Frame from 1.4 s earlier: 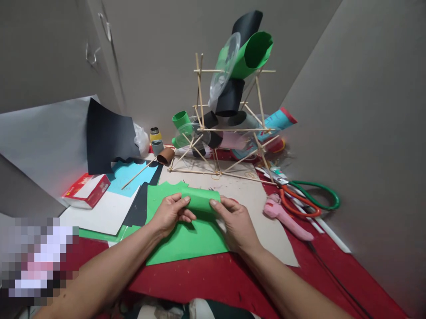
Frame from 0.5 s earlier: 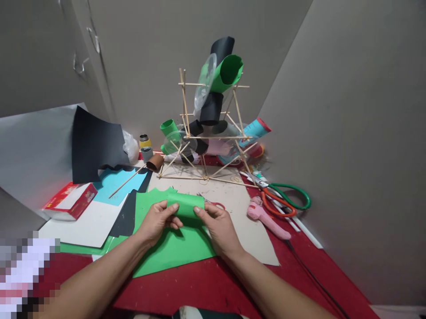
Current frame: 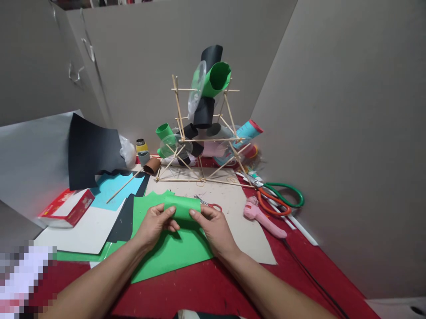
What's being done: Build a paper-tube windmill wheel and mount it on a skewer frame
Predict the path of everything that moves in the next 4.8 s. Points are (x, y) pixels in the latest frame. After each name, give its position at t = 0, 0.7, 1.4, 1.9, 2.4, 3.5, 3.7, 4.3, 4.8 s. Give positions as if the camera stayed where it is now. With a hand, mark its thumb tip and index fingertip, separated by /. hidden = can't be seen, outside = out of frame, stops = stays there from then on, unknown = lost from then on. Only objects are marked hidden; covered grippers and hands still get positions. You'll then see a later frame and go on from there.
green paper tube: (182, 209) (183, 211) (190, 204) (186, 208) (181, 206) stops
left hand: (178, 207)/(174, 214) (179, 209)/(176, 216) (161, 197)/(163, 196) (174, 205)/(172, 212) (170, 202)/(166, 213) (173, 206)/(169, 219) (175, 207)/(173, 219) (175, 207)/(175, 220) (176, 209)/(176, 223)
right hand: (190, 211)/(189, 218) (189, 213)/(186, 213) (200, 203)/(199, 201) (191, 212)/(189, 206) (193, 212)/(192, 206) (190, 212)/(196, 223) (189, 212)/(195, 223) (188, 213)/(189, 214) (186, 214)/(191, 222)

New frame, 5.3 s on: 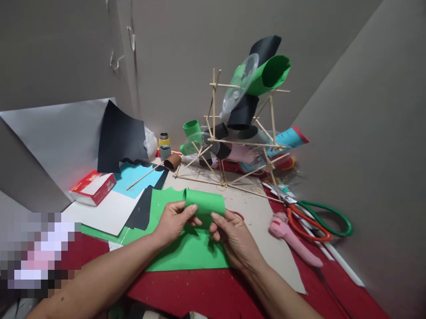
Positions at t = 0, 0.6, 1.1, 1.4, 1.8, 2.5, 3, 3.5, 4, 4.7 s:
left hand: (201, 206)/(198, 219) (203, 208)/(199, 219) (202, 207)/(199, 219) (203, 208)/(200, 220) (202, 210)/(198, 222) (201, 210)/(195, 222) (203, 206)/(195, 212) (205, 207)/(199, 217) (199, 201)/(186, 205) (193, 195)/(191, 198)
right hand: (211, 214)/(210, 219) (212, 216)/(213, 226) (211, 217)/(212, 225) (212, 216)/(213, 226) (210, 219)/(215, 232) (210, 218)/(215, 228) (214, 212)/(216, 225) (214, 211)/(215, 224) (230, 204)/(219, 203) (226, 205)/(227, 217)

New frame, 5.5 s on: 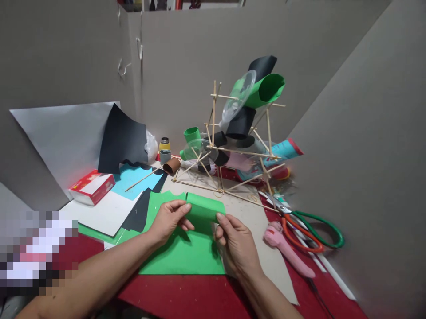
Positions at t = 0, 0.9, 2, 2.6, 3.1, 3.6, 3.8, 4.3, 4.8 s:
green paper tube: (206, 208) (210, 203) (194, 198) (194, 195) (204, 202) (205, 204) (207, 205) (206, 205) (205, 207)
left hand: (194, 205)/(190, 209) (182, 194)/(185, 194) (187, 197)/(180, 201) (184, 194)/(179, 193) (199, 205)/(192, 207) (199, 207)/(189, 214) (197, 205)/(188, 208) (199, 207)/(187, 210) (202, 210)/(188, 213)
right hand: (216, 213)/(216, 224) (223, 206)/(229, 217) (221, 213)/(214, 208) (233, 217)/(216, 208) (221, 213)/(212, 223) (220, 212)/(214, 225) (223, 209)/(216, 221) (220, 209)/(215, 220) (219, 210)/(215, 220)

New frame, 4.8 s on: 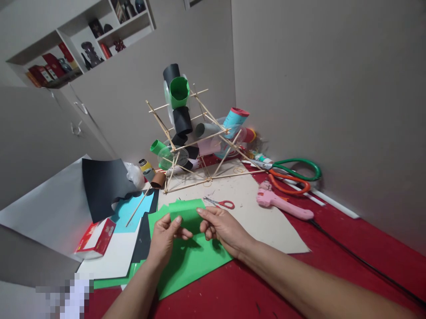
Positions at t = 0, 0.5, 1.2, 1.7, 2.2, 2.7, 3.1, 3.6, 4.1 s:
green paper tube: (186, 212) (186, 212) (177, 203) (180, 206) (184, 210) (183, 212) (186, 213) (191, 214) (195, 217)
pink hot glue gun: (284, 203) (284, 203) (281, 203) (280, 203) (284, 203) (280, 207) (241, 217) (226, 223) (224, 227)
left hand: (184, 216)/(177, 224) (185, 218)/(177, 223) (169, 213)/(163, 212) (178, 215)/(169, 216) (182, 217)/(180, 221) (184, 221)/(177, 228) (188, 227)/(183, 230) (192, 231)/(195, 226) (196, 236)/(201, 230)
right hand: (194, 209)/(201, 219) (195, 208)/(200, 218) (239, 188)/(234, 193) (288, 209)/(286, 201) (289, 207)/(284, 201) (260, 222)/(252, 216) (227, 236)/(224, 232) (216, 237)/(202, 226) (216, 243)/(198, 231)

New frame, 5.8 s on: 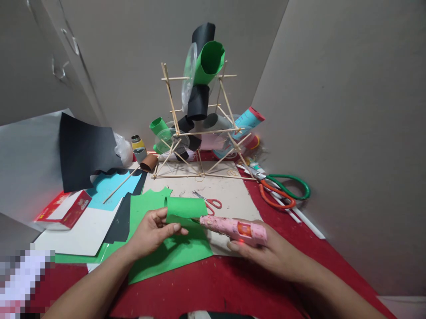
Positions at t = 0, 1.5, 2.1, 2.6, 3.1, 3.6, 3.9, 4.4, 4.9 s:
pink hot glue gun: (233, 229) (261, 220) (246, 234) (241, 234) (246, 235) (239, 235) (246, 233) (251, 217) (255, 230)
left hand: (184, 226)/(183, 223) (180, 217)/(169, 218) (181, 221)/(180, 219) (182, 222)/(180, 220) (181, 221)/(178, 220) (183, 223)/(181, 220) (181, 222)/(179, 220) (176, 215)/(163, 214) (176, 216)/(162, 215)
right hand: (226, 242)/(203, 223) (250, 226)/(236, 206) (236, 247)/(215, 223) (231, 244)/(215, 231) (236, 245)/(220, 230) (228, 247)/(216, 237) (233, 243)/(219, 229) (250, 221)/(255, 220) (229, 229)/(223, 221)

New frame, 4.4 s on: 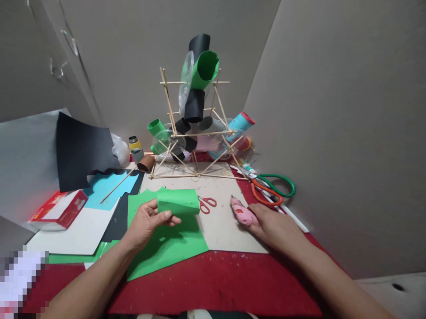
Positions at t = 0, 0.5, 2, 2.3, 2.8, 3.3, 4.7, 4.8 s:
green paper tube: (178, 202) (178, 202) (183, 208) (182, 209) (184, 210) (186, 212) stops
pink hot glue gun: (244, 214) (247, 224) stops
left hand: (174, 212)/(161, 211) (174, 213)/(161, 212) (174, 209)/(170, 221) (174, 209)/(164, 218) (175, 211)/(175, 221) (182, 219)/(184, 226) stops
right hand: (243, 217)/(247, 217) (224, 223)/(218, 216) (198, 218)/(204, 221) (200, 222)/(205, 220) (199, 218)/(201, 221) (196, 219)/(194, 222) stops

